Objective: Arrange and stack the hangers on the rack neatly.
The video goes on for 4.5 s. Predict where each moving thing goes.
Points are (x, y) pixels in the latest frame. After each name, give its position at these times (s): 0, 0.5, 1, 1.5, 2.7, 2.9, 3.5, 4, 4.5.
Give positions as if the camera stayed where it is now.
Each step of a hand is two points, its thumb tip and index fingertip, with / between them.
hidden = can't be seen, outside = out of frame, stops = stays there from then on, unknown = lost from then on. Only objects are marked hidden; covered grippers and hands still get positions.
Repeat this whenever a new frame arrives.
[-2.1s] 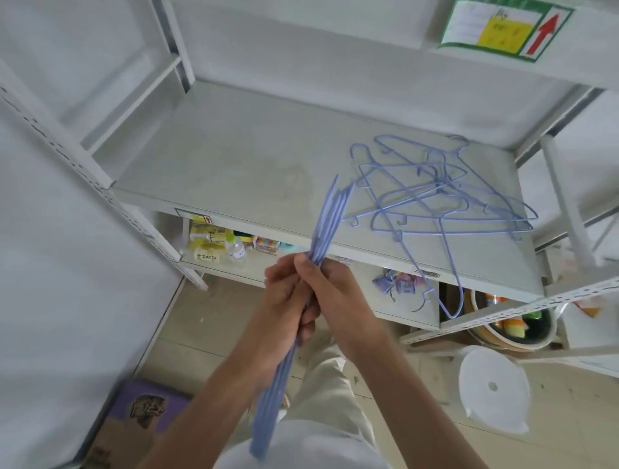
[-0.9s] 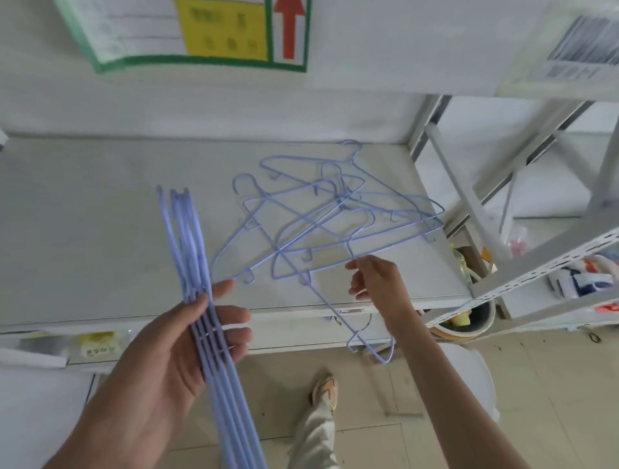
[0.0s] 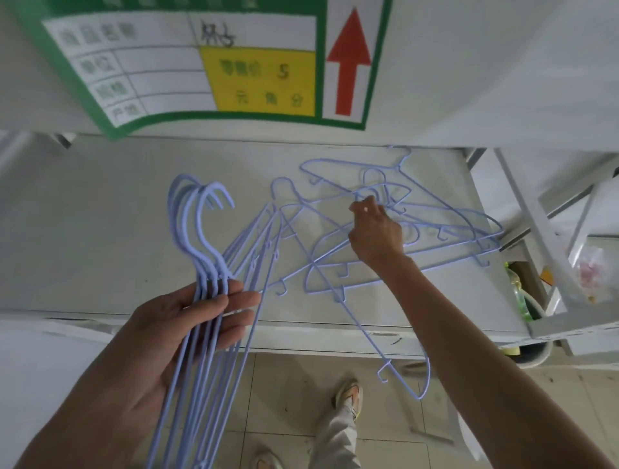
bundle of blue hangers: (213, 334) (144, 346) (102, 376) (80, 410) outside outside (215, 439) (237, 423) (213, 456)
blue plastic hanger: (319, 228) (319, 227) (280, 205) (284, 210) hidden hidden hidden hidden hidden
blue plastic hanger: (363, 290) (363, 290) (363, 290) (363, 290) (363, 290) (363, 290) (363, 290) (345, 316) (307, 361)
left hand: (221, 305)/(242, 290) (144, 351)/(181, 313) (101, 358)/(133, 339) (71, 389)/(108, 361) (158, 412)/(171, 391) (152, 405)/(173, 379) (216, 377)/(238, 362) (228, 364)/(247, 344) (203, 387)/(218, 369)
right hand: (357, 230)/(356, 212) (336, 204)/(331, 193) (301, 172)/(297, 170) (307, 190)/(302, 188) (152, 456)/(133, 432) outside (272, 459)/outside (371, 292)/(378, 292) (289, 347)/(276, 357)

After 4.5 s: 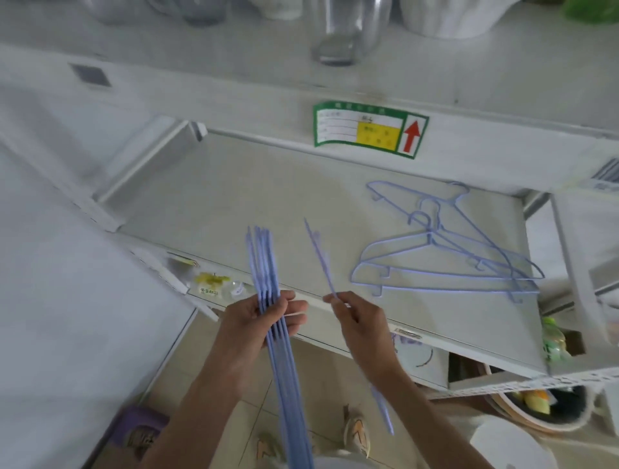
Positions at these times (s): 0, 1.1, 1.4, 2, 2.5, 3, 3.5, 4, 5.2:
bundle of blue hangers: (279, 343) (304, 361) (344, 369) (405, 333) (405, 302) (385, 309) (384, 321) (383, 323) (345, 339)
blue plastic hanger: (448, 224) (448, 224) (448, 224) (448, 224) (448, 224) (448, 224) (448, 224) (448, 224) (422, 267)
blue plastic hanger: (442, 253) (442, 253) (442, 253) (442, 253) (442, 253) (442, 253) (443, 250) (431, 274) (433, 263)
left hand: (282, 300)/(291, 296) (316, 315)/(330, 311) (364, 320)/(370, 322) (407, 279)/(408, 277) (412, 256)/(405, 255) (392, 272)/(390, 275) (392, 284)/(384, 285) (389, 288)/(384, 291) (337, 306)/(351, 301)
right hand: (337, 299)/(326, 304) (305, 375)/(288, 389) (343, 381)/(319, 394) (425, 389)/(400, 402) (476, 229)/(468, 224) (456, 234)/(451, 227) (468, 228)/(462, 226) (434, 252)/(439, 248) (457, 298)/(444, 284)

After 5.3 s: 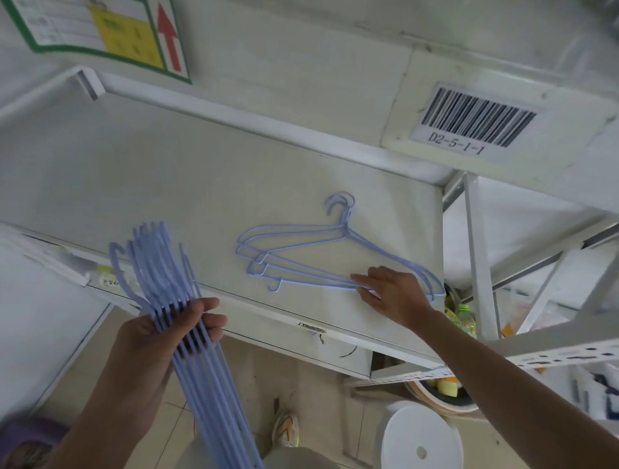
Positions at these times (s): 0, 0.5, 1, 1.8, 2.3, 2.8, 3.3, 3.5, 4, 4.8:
bundle of blue hangers: (198, 353) (197, 354) (178, 347) (103, 410) (9, 460) outside (44, 386) (79, 374) (114, 366) (156, 334)
blue plastic hanger: (337, 256) (334, 256) (306, 263) hidden hidden hidden hidden hidden hidden hidden
blue plastic hanger: (342, 251) (342, 260) (313, 266) hidden hidden hidden hidden hidden hidden hidden
blue plastic hanger: (342, 269) (342, 269) (342, 269) (342, 269) (342, 269) (342, 269) (342, 269) (342, 269) (342, 269) (299, 262)
left hand: (190, 310)/(210, 303) (188, 312)/(211, 305) (177, 290)/(195, 282) (122, 342)/(151, 330) (68, 362)/(86, 362) (55, 388)/(88, 377) (85, 339)/(113, 328) (100, 348)/(129, 337) (149, 318)/(177, 308) (171, 271)/(196, 260)
right hand: (364, 285)/(359, 279) (358, 237)/(365, 236) (323, 245)/(326, 257) (134, 346)/(125, 331) (3, 447)/outside outside outside outside (314, 303)/(298, 298) (296, 239)/(286, 239)

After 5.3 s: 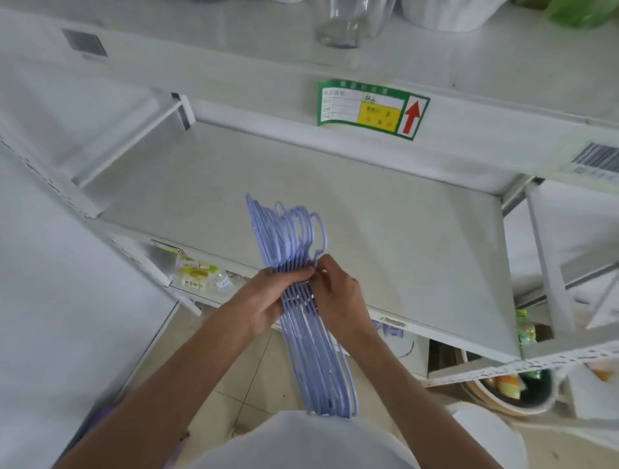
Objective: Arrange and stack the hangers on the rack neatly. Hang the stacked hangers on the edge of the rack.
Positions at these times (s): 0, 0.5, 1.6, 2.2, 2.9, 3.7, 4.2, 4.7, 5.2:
bundle of blue hangers: (305, 314) (277, 337) (366, 334) (395, 259) (393, 258) (388, 256) (390, 241) (389, 247) (388, 251)
left hand: (315, 272)/(316, 268) (294, 288)/(305, 279) (382, 295)/(383, 283) (402, 228)/(404, 219) (366, 263)/(364, 261) (365, 260)/(366, 245) (397, 233)/(369, 223) (373, 223)/(364, 231) (375, 228)/(366, 233)
right hand: (317, 273)/(319, 282) (278, 284)/(262, 307) (377, 428)/(364, 433) (422, 304)/(401, 304) (412, 277)/(405, 286) (422, 276)/(428, 276) (404, 233)/(411, 230) (425, 234)/(419, 248) (417, 231)/(413, 245)

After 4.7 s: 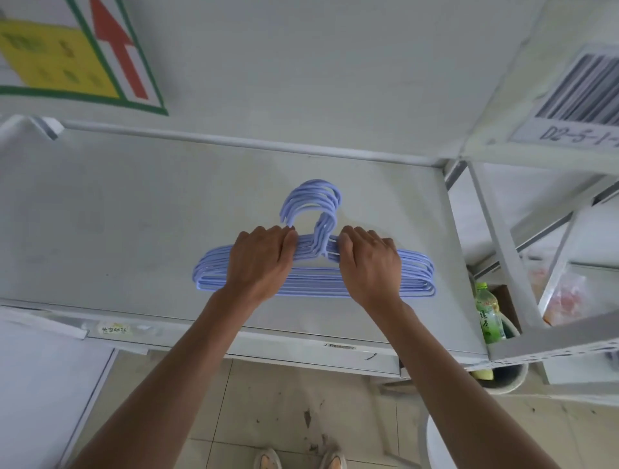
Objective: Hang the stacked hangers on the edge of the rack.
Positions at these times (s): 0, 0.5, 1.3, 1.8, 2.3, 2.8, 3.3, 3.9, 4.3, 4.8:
bundle of blue hangers: (314, 261) (315, 266) (317, 272) (318, 274) (273, 328) outside outside outside outside outside
left hand: (287, 235)/(282, 244) (291, 240)/(284, 246) (306, 272)/(279, 257) (306, 268)/(275, 262) (251, 322)/(212, 341) outside outside outside outside outside
right hand: (355, 236)/(352, 254) (344, 235)/(346, 250) (339, 266)/(366, 259) (339, 262)/(367, 262) (295, 312)/(301, 268) outside outside outside/(25, 351) outside/(30, 301) outside/(40, 237)

